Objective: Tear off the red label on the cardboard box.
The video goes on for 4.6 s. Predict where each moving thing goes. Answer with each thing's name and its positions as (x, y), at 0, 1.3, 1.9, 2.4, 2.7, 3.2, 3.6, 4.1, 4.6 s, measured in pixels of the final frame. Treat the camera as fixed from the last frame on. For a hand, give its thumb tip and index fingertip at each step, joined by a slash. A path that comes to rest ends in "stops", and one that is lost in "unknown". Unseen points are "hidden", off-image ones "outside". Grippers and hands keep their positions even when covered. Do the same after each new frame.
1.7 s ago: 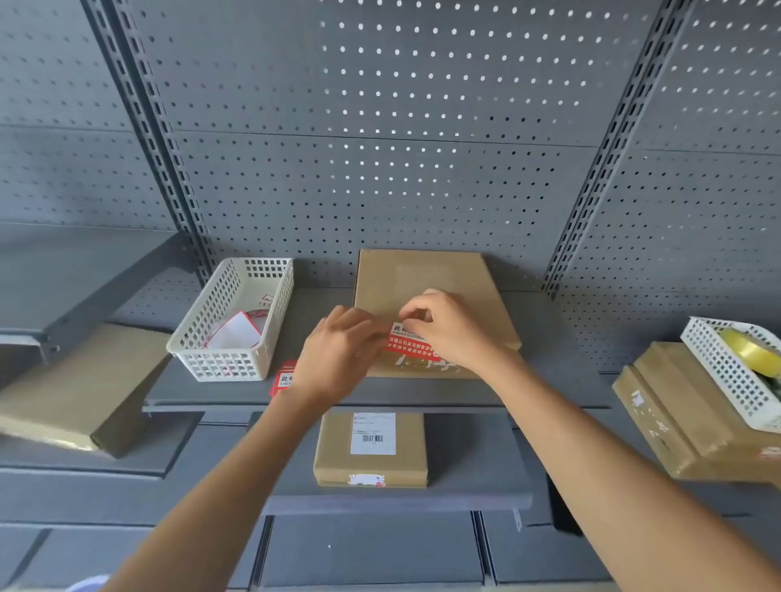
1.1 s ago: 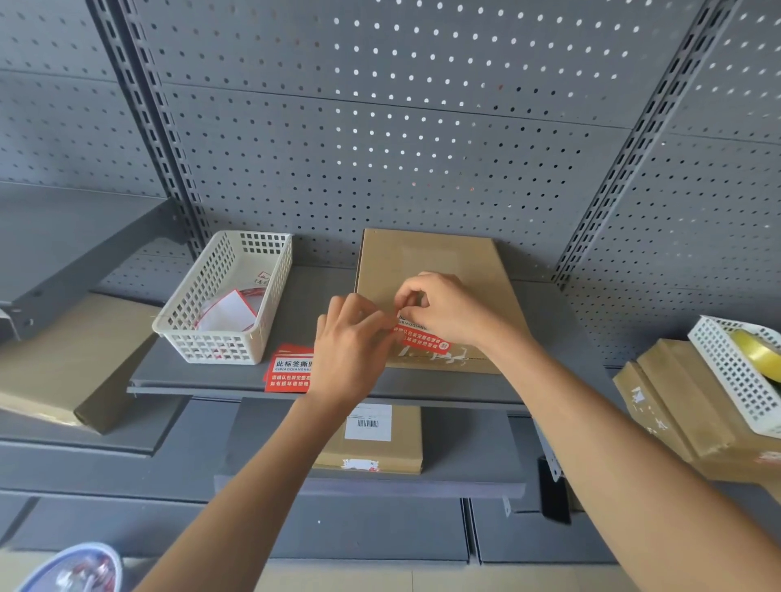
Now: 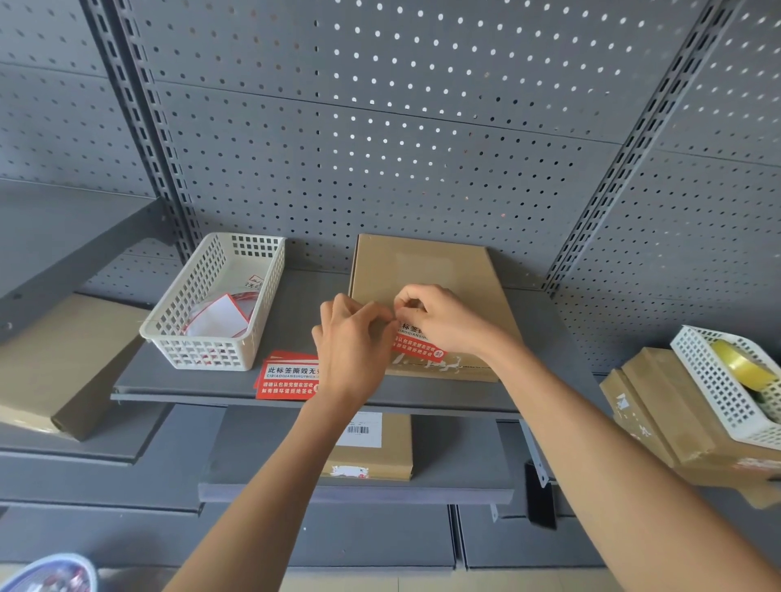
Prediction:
left hand: (395, 319)/(392, 321) (407, 317)/(401, 312) (404, 316)/(404, 318) (412, 320)/(414, 323) (413, 321)/(413, 323) (434, 322)/(438, 321) (432, 320)/(434, 326) (434, 319)/(432, 325) (400, 324)/(392, 323)
right hand: (398, 308)/(396, 319) (414, 320)/(420, 326) (424, 325)/(429, 330) (433, 326)/(433, 307) (441, 332)/(440, 332) (441, 329)/(441, 335) (450, 329)/(446, 323) (448, 336)/(447, 339) (450, 334)/(450, 338)

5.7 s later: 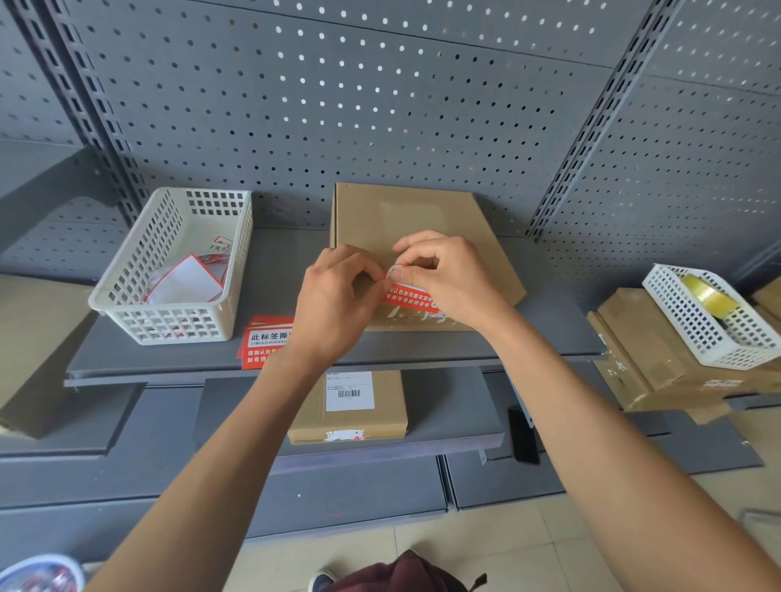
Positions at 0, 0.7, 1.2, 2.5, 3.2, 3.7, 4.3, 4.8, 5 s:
left hand: (386, 282)/(379, 283) (389, 281)/(381, 283) (406, 282)/(394, 268) (391, 289)/(382, 290) (389, 290)/(376, 288) (389, 288)/(376, 290) (396, 285)/(384, 285) (393, 290)/(383, 289) (395, 291)/(383, 282)
right hand: (390, 274)/(392, 272) (406, 285)/(405, 270) (412, 288)/(412, 283) (424, 293)/(425, 286) (393, 280)/(391, 281) (394, 282)/(391, 283) (397, 290)/(394, 288) (419, 292)/(417, 286) (420, 290)/(417, 288)

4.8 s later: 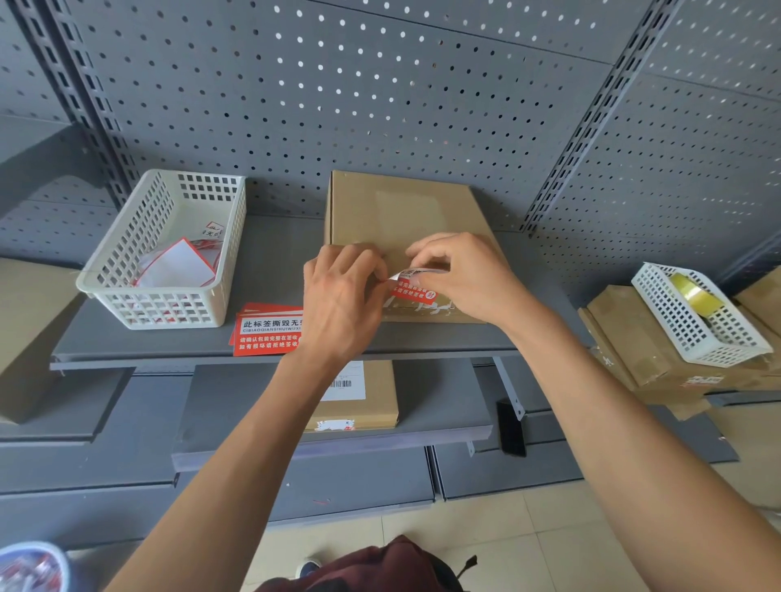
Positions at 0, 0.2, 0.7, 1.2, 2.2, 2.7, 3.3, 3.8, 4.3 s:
left hand: (388, 280)/(377, 278) (390, 281)/(378, 271) (381, 291)/(389, 280) (383, 286)/(386, 280) (377, 292)/(385, 290) (384, 293)/(386, 286) (392, 262)/(385, 269) (377, 280)/(375, 276) (379, 279)/(377, 280)
right hand: (413, 282)/(412, 277) (415, 280)/(412, 278) (414, 288)/(412, 285) (425, 290)/(418, 284) (430, 283)/(427, 284) (424, 282)/(430, 273) (436, 279)/(440, 277) (436, 278)/(439, 278) (401, 274)/(400, 268)

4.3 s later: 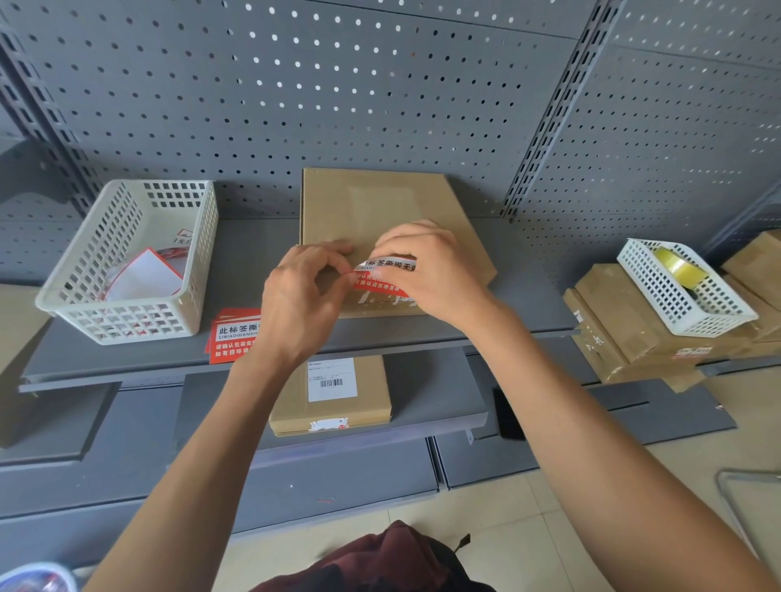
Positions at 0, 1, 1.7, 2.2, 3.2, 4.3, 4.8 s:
left hand: (351, 275)/(350, 276) (352, 279)/(350, 280) (355, 280)/(351, 276) (365, 279)/(355, 282) stops
right hand: (374, 268)/(372, 262) (371, 262)/(374, 261) (374, 264)/(376, 264) (370, 266)/(372, 262) (409, 277)/(410, 274) (412, 279)/(412, 278) (414, 268)/(412, 260)

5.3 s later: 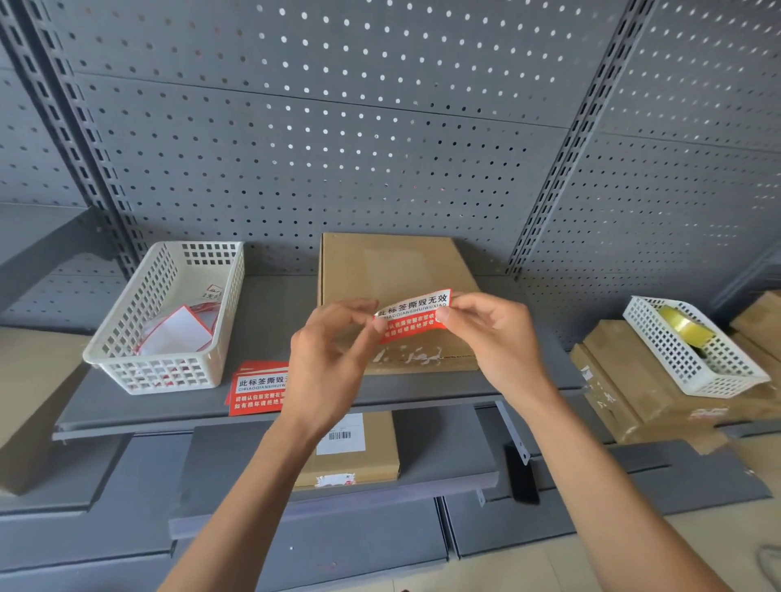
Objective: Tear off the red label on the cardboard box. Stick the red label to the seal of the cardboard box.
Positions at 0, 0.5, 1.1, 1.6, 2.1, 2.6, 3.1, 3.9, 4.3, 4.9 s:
red and white seal label: (412, 316) (411, 359) (420, 344) (435, 280) (436, 246) (431, 243) (430, 243) stops
large flat cardboard box: (397, 297) (397, 297) (405, 292) (424, 261) (421, 229) (420, 240) (414, 237) stops
left hand: (382, 317)/(383, 331) (387, 363)/(385, 361) (401, 349)/(406, 352) (403, 267)/(410, 290) (401, 222)/(401, 259) (400, 222)/(403, 253) (400, 220)/(398, 253) (399, 214)/(392, 251) (399, 217)/(391, 253) (393, 224)/(387, 234)
right hand: (441, 317)/(436, 316) (439, 358)/(436, 355) (443, 346)/(440, 345) (468, 273)/(462, 295) (470, 233)/(468, 258) (463, 230)/(463, 253) (459, 229)/(463, 252) (457, 220)/(468, 245) (455, 226)/(468, 250) (460, 221)/(466, 205)

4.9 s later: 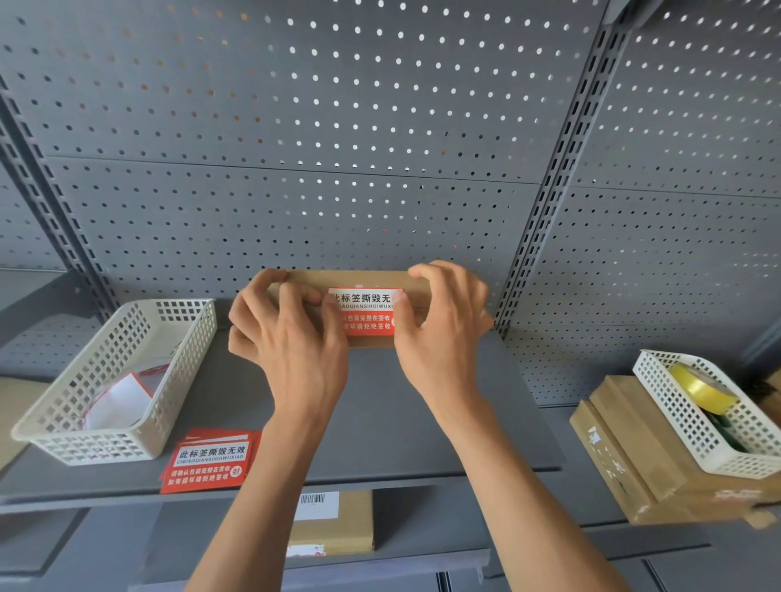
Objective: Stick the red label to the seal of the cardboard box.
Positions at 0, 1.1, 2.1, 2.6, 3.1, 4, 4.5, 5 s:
left hand: (330, 297)/(321, 308) (336, 283)/(327, 306) (336, 283)/(313, 294) (352, 288)/(317, 292) (352, 299)/(316, 289) (361, 299)/(316, 285) (342, 307)/(315, 283) (363, 306)/(317, 282)
right hand: (401, 293)/(409, 275) (396, 287)/(397, 276) (394, 283)/(399, 277) (383, 285)/(398, 270) (380, 294)/(401, 269) (371, 297)/(402, 266) (390, 297)/(404, 261) (379, 299)/(393, 264)

